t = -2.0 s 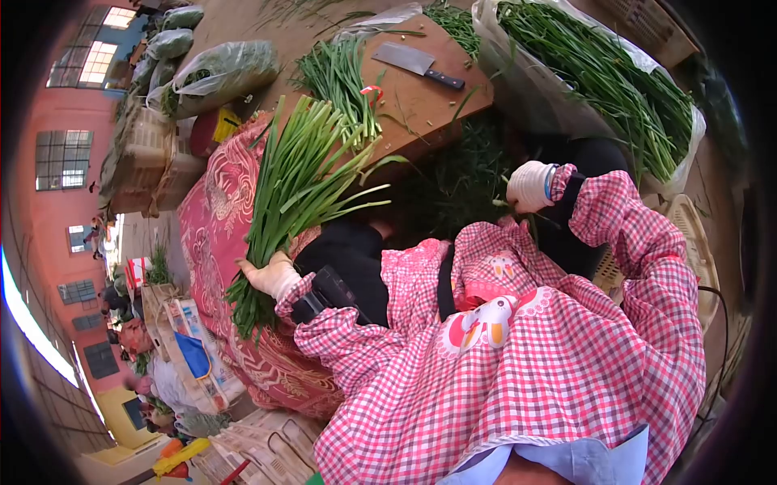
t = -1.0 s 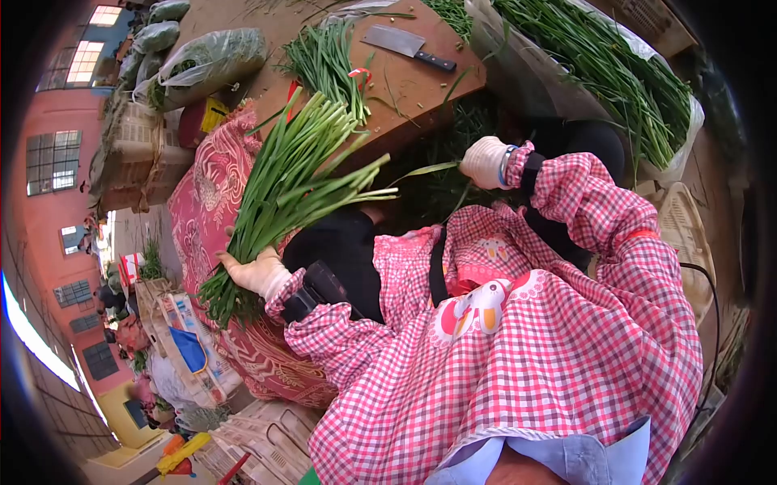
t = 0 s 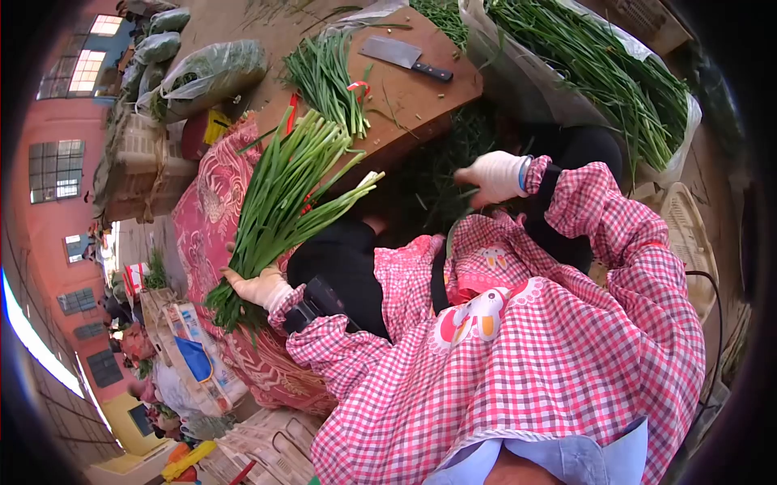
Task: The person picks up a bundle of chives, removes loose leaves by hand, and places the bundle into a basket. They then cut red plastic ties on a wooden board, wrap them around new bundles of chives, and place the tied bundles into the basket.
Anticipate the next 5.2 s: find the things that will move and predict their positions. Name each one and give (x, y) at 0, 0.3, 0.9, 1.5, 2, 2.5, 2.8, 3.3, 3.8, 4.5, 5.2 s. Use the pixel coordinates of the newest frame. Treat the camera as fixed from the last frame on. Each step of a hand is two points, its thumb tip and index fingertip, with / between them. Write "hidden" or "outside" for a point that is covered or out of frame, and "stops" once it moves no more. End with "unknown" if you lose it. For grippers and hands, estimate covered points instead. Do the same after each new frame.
bundle of green chives: (279, 206) (292, 197) (304, 187) (286, 207) (297, 196) (295, 202) (307, 199) (296, 214) (297, 214) (295, 218) (300, 220)
left hand: (218, 268)/(226, 247) (217, 262)/(228, 236) (223, 249)/(231, 226) (216, 261)/(224, 242) (217, 232)/(230, 213) (224, 241)/(236, 225) (232, 233)/(250, 214) (227, 250)/(240, 232) (222, 244)/(238, 235) (209, 237)/(225, 238) (217, 255)/(225, 252)
right hand: (475, 200)/(468, 181) (380, 161)/(380, 163) (381, 171)/(374, 173) (497, 202)/(490, 185) (368, 182)/(358, 179) (486, 207)/(477, 201) (407, 178)/(399, 163) (458, 200)/(448, 194) (363, 193)/(361, 203) (415, 190)/(405, 176) (466, 199)/(457, 181)

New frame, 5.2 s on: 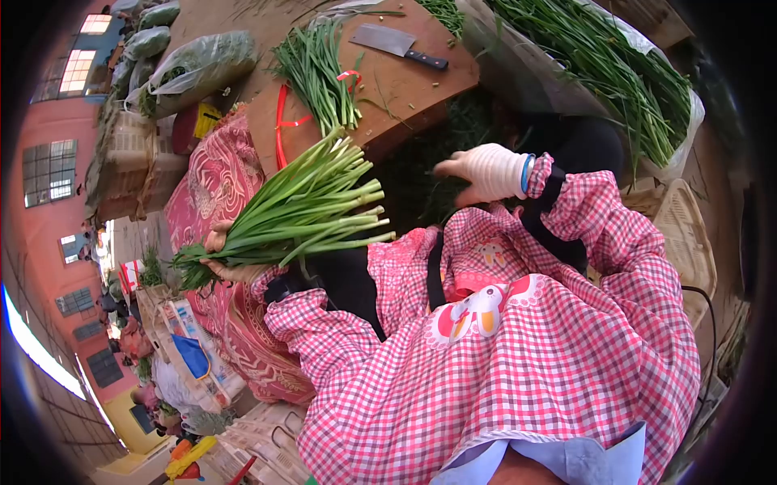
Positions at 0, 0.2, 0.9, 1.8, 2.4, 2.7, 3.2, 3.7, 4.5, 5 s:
bundle of green chives: (289, 216) (300, 219) (315, 211) (281, 233) (276, 246) (289, 234) (256, 190) (340, 82) (271, 180) (281, 185)
left hand: (205, 254)/(213, 251) (214, 248)/(221, 243) (225, 239)/(235, 228) (184, 274)/(198, 267) (183, 272)/(189, 284) (193, 256)/(201, 259) (208, 182)/(231, 170) (380, 97)/(355, 69) (176, 164)/(185, 150) (199, 185)/(209, 183)
right hand: (460, 192)/(451, 172) (386, 182)/(376, 172) (420, 171)/(401, 168) (375, 166)/(361, 164) (485, 178)/(466, 158) (384, 186)/(364, 170) (437, 140)/(420, 85) (365, 145)/(350, 127) (442, 126)/(439, 131) (376, 175)/(372, 176)

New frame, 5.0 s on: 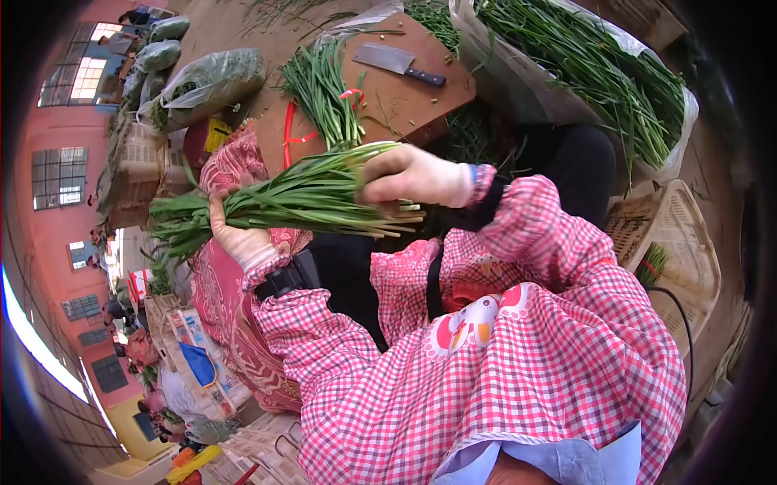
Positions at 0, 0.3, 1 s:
left hand: (211, 197)/(220, 196) (212, 242)/(218, 242) (200, 198)/(202, 184)
right hand: (373, 189)/(371, 190) (516, 189)/(493, 188) (360, 183)/(355, 172)

